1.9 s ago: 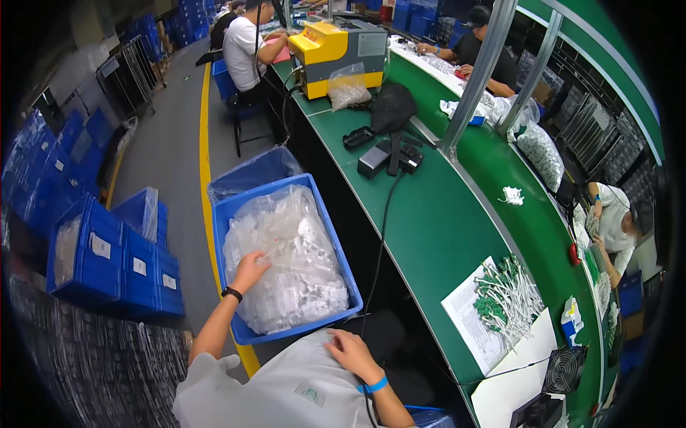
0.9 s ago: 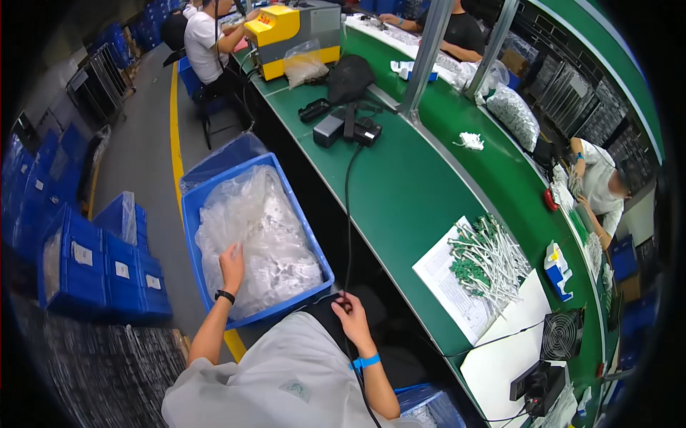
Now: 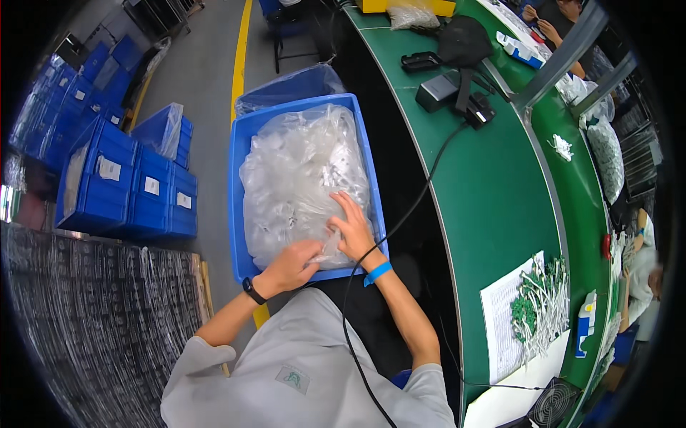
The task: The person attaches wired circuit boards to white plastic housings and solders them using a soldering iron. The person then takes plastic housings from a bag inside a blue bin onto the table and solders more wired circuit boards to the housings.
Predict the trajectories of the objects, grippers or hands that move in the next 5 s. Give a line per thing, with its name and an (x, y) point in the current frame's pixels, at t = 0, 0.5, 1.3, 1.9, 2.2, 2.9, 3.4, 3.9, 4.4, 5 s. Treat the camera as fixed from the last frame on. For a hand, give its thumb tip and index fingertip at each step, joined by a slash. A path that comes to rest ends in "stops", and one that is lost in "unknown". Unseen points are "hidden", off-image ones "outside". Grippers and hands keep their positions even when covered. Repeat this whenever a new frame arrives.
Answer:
clear plastic bag: (304, 187) (299, 194) (306, 206) (306, 204) (316, 199) (295, 200) (305, 193) (313, 186) (312, 187) (321, 188)
left hand: (316, 262)/(320, 247) (273, 270)/(264, 258) (241, 310)/(245, 300) (230, 308)/(230, 280) (211, 241)/(195, 230) (188, 208)/(186, 215) (246, 141)/(233, 119) (264, 98)/(251, 93) (274, 132)/(266, 108) (374, 120)/(367, 111)
right hand: (334, 231)/(330, 218) (352, 241)/(359, 236) (366, 285)/(377, 276) (382, 266)/(381, 265) (409, 226)/(402, 232) (382, 229)/(381, 228) (387, 236)/(387, 231) (394, 234)/(392, 234) (387, 229)/(383, 230) (411, 218)/(394, 216)

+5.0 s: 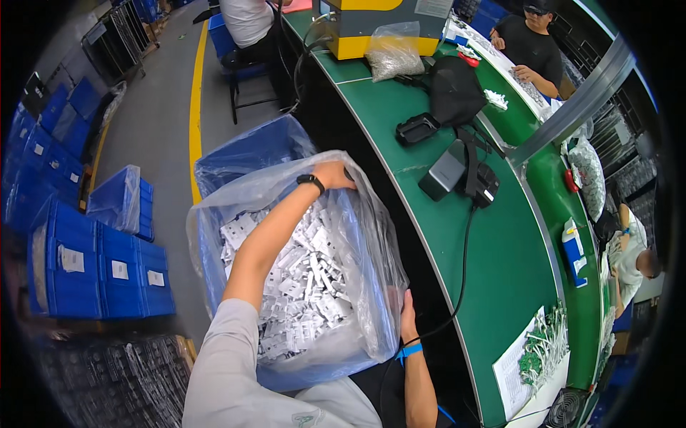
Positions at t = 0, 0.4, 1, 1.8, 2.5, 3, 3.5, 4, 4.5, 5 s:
clear plastic bag: (302, 267) (281, 263) (290, 271) (294, 273) (293, 276) (292, 275) (297, 284) stops
left hand: (350, 185)/(341, 173) (307, 166)/(301, 172) (298, 177)/(293, 170) (312, 146)/(314, 150) (228, 179)/(225, 191) (208, 252)/(221, 256) (296, 293)/(287, 271) (321, 296)/(297, 268) (322, 301)/(301, 277) (324, 310)/(310, 298)
right hand: (405, 290)/(386, 289) (388, 284)/(386, 288) (398, 297)/(398, 299) (402, 287)/(404, 289) (396, 296)/(395, 298) (396, 292)/(398, 293) (407, 290)/(406, 285) (352, 377)/(349, 368) (336, 317)/(338, 305) (331, 282)/(326, 255)

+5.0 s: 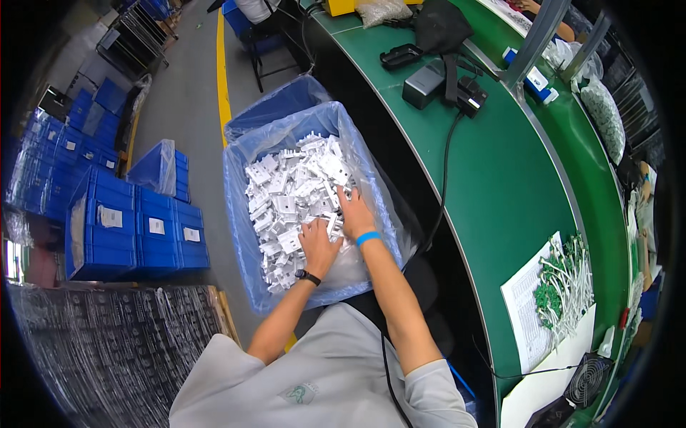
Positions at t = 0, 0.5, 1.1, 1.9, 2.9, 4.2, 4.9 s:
small bunch of white plastic housings: hidden hidden hidden hidden (321, 197) (328, 189) (365, 148)
left hand: (339, 238)/(325, 225) (338, 237)/(321, 216) (340, 242)/(321, 224) (337, 242)/(320, 223) (311, 215)/(308, 207) (320, 208)/(315, 198) (333, 184)/(328, 147)
right hand: (347, 212)/(341, 186) (344, 217)/(336, 187) (346, 208)/(338, 189) (345, 215)/(338, 197) (341, 215)/(332, 192) (340, 210)/(335, 192) (371, 189)/(372, 158)

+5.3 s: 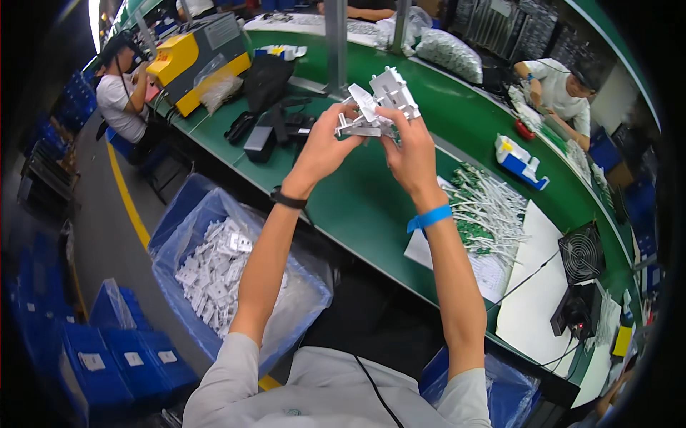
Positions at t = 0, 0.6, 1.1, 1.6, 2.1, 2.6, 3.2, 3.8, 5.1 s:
small bunch of white plastic housings: (377, 105) (370, 131) (366, 137) (366, 146) stops
left hand: (362, 136)/(355, 110) (343, 148)/(341, 122) (350, 130)/(341, 132) (314, 146)/(297, 135) (223, 261)/(204, 254) (231, 282)/(208, 275) (227, 283)/(205, 276) (233, 286)/(213, 279) (230, 319)/(225, 327)
right hand: (383, 135)/(381, 109) (365, 157)/(357, 131) (381, 149)/(386, 113) (327, 182)/(321, 165) (307, 232)/(305, 219) (330, 204)/(333, 184) (310, 347)/(309, 343) (275, 317)/(269, 318) (250, 295)/(263, 269)

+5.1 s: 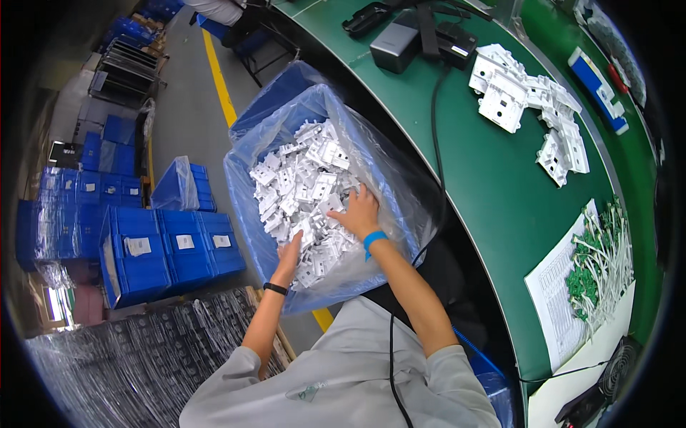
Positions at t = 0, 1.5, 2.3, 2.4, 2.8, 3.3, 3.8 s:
large bunch of white plastic housings: (322, 230) (319, 240) (322, 250) (321, 251) (330, 249) stops
left hand: (299, 231)/(291, 233) (299, 249)/(292, 254) (311, 255)/(300, 249) (312, 255)/(300, 249) (324, 257)/(302, 242) (316, 258)/(304, 249) (315, 259)/(293, 248)
right hand: (330, 214)/(354, 188) (333, 225)/(355, 206) (326, 238)/(345, 216) (326, 238)/(345, 216) (340, 218)/(352, 212) (337, 249)/(364, 206) (329, 233)/(361, 199)

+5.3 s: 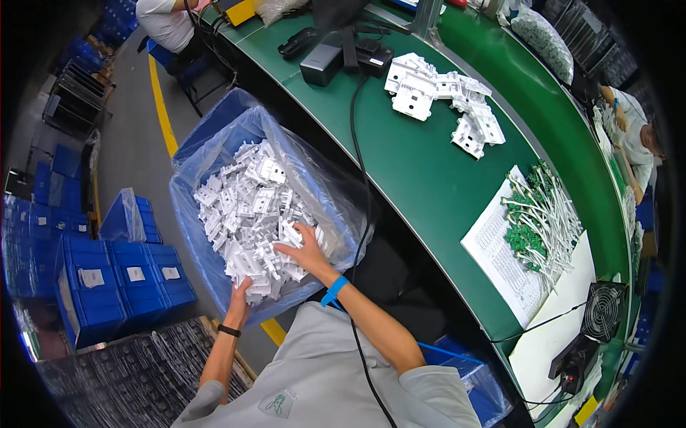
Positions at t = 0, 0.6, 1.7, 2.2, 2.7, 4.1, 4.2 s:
large bunch of white plastic housings: (265, 260) (249, 204) (286, 114) (448, 88) (465, 96) (496, 116) (496, 116)
single white plastic housing: hidden hidden hidden hidden hidden (551, 162) (532, 170)
left hand: (250, 278)/(251, 266) (226, 229)/(238, 217) (242, 138)/(260, 122) (389, 68)/(409, 73) (433, 73)/(425, 71) (462, 143)/(442, 79) (487, 180)/(484, 123)
right hand: (274, 246)/(290, 222) (284, 190)/(281, 177) (353, 91)/(338, 67) (487, 111)/(481, 88) (481, 114)/(489, 110) (539, 165)/(546, 157) (513, 183)/(547, 159)

